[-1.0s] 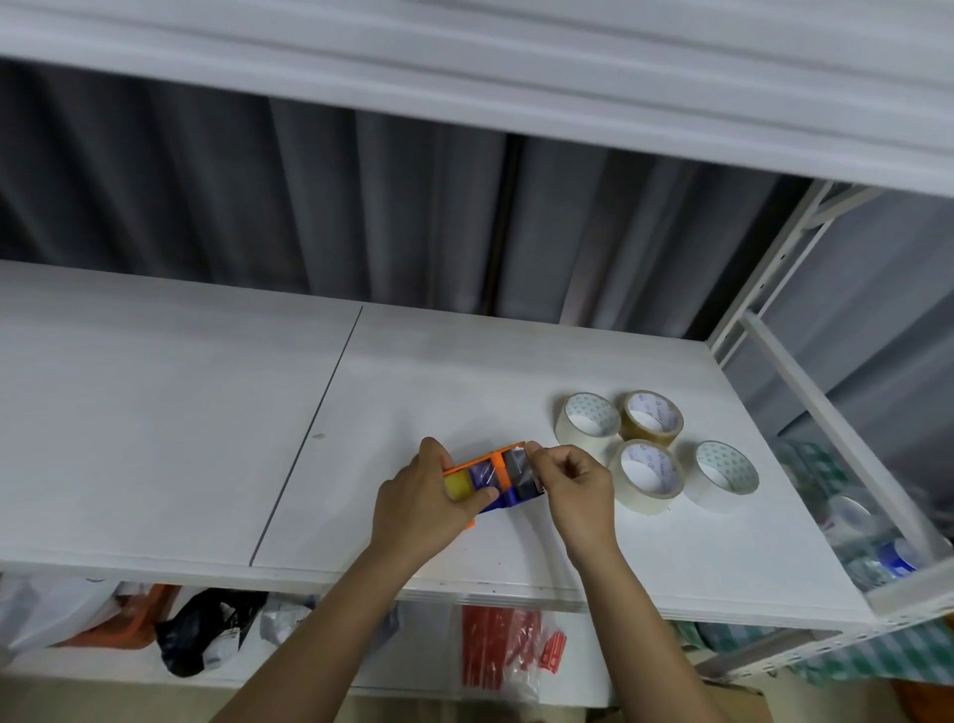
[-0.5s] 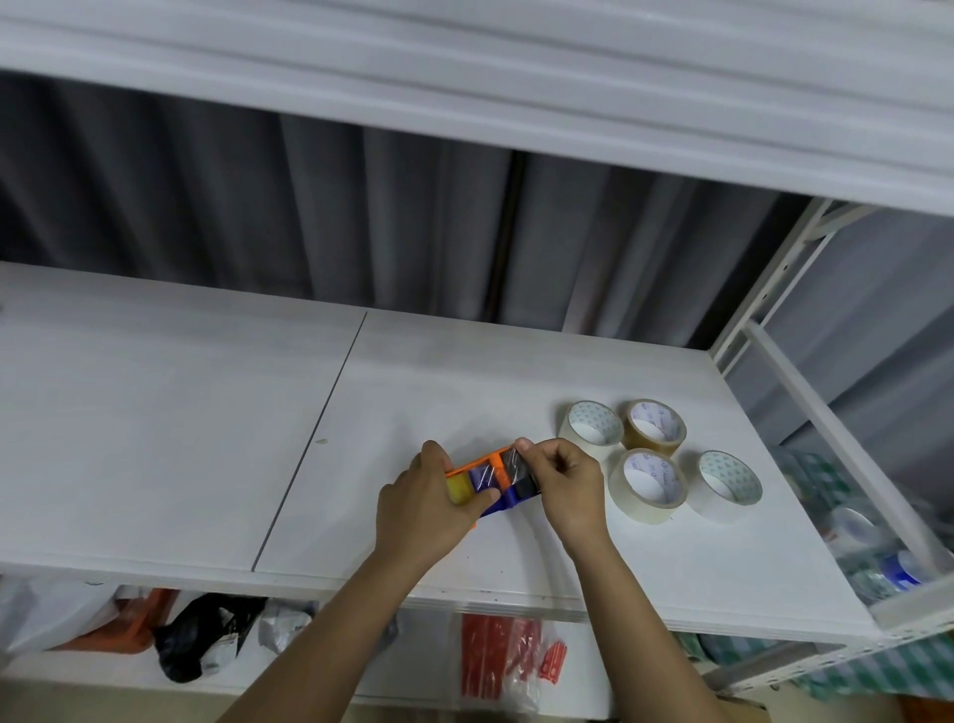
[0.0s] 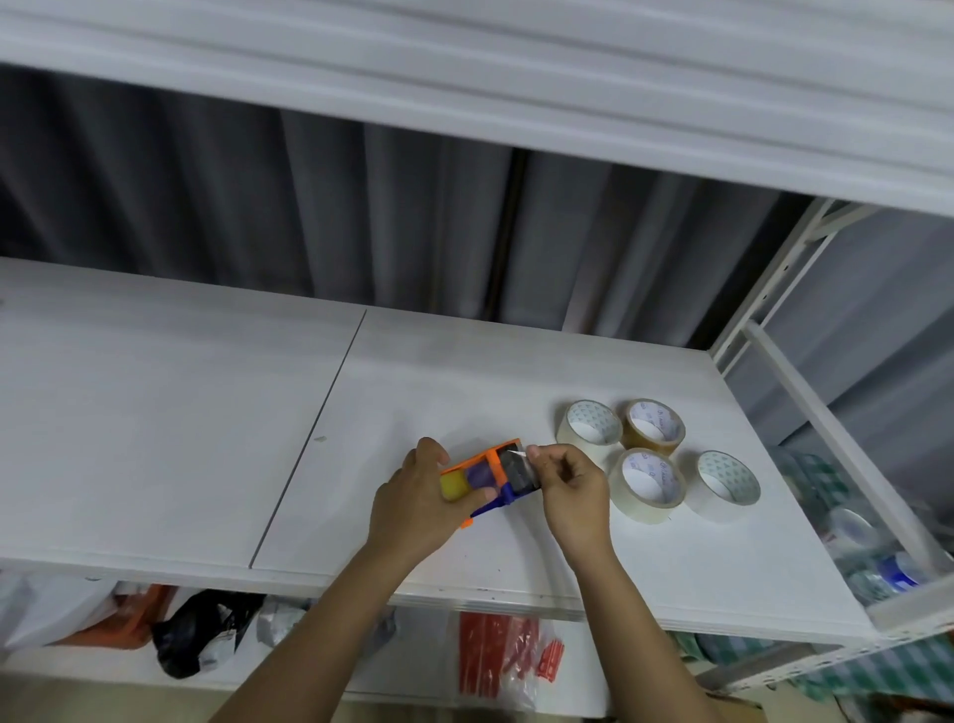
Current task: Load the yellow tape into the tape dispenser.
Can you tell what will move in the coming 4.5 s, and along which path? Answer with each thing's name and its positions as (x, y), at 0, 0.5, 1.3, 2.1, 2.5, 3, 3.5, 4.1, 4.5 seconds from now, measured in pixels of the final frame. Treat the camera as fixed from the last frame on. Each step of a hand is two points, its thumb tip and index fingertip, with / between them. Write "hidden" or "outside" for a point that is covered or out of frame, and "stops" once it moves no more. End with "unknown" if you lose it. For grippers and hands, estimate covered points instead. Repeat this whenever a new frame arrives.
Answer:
orange and blue tape dispenser with yellow tape: (484, 479) (476, 487) (485, 473) (486, 480) (487, 479) (488, 478) (485, 482) (473, 472) (468, 469)
left hand: (490, 486)/(443, 462) (468, 484)/(447, 473) (511, 507)/(477, 450) (510, 514)/(476, 461) (509, 512)/(476, 459) (509, 511)/(476, 458) (509, 513)/(476, 458) (496, 500)/(460, 453) (500, 473)/(459, 447)
right hand: (534, 450)/(530, 464) (537, 449)/(537, 463) (526, 439)/(523, 447) (536, 453)/(537, 456) (525, 458)/(521, 457) (526, 458)/(519, 457) (512, 470)/(508, 455) (515, 471)/(507, 475) (519, 494)/(497, 480)

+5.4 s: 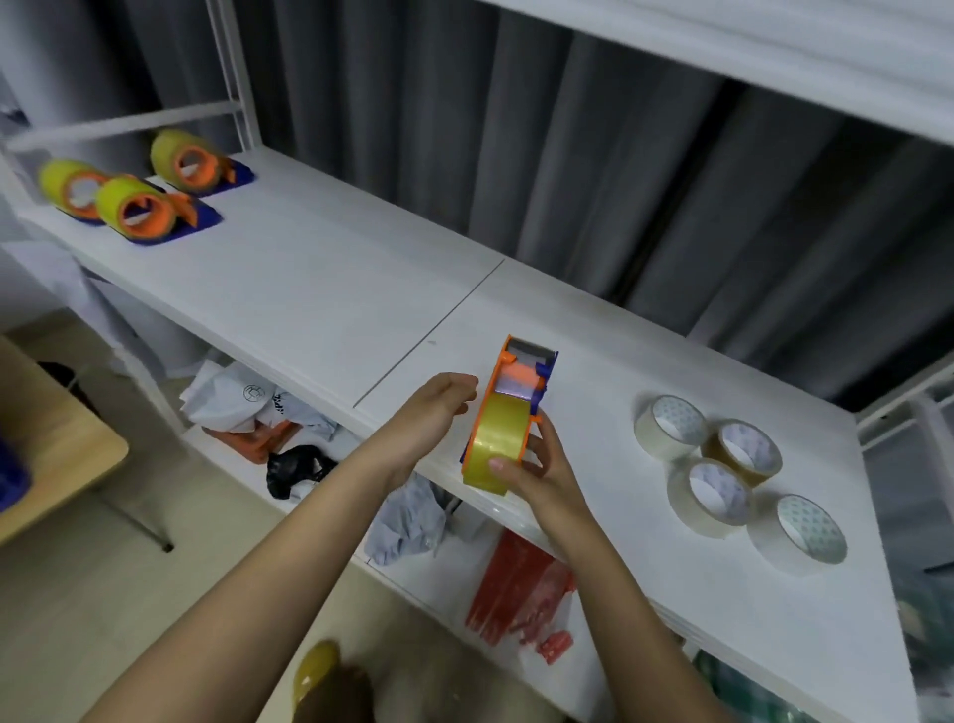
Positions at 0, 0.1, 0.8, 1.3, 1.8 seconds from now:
orange and blue tape dispenser with yellow tape: (508, 416) (480, 407) (210, 263) (204, 206) (236, 188)
left hand: (472, 380)/(481, 381) (445, 376)/(459, 381) (185, 253)/(207, 251) (141, 178)/(151, 183) (154, 194)/(155, 184)
right hand: (485, 463)/(515, 403) (458, 437)/(483, 398) (193, 251)/(211, 277) (190, 182)/(207, 207) (216, 164)/(244, 186)

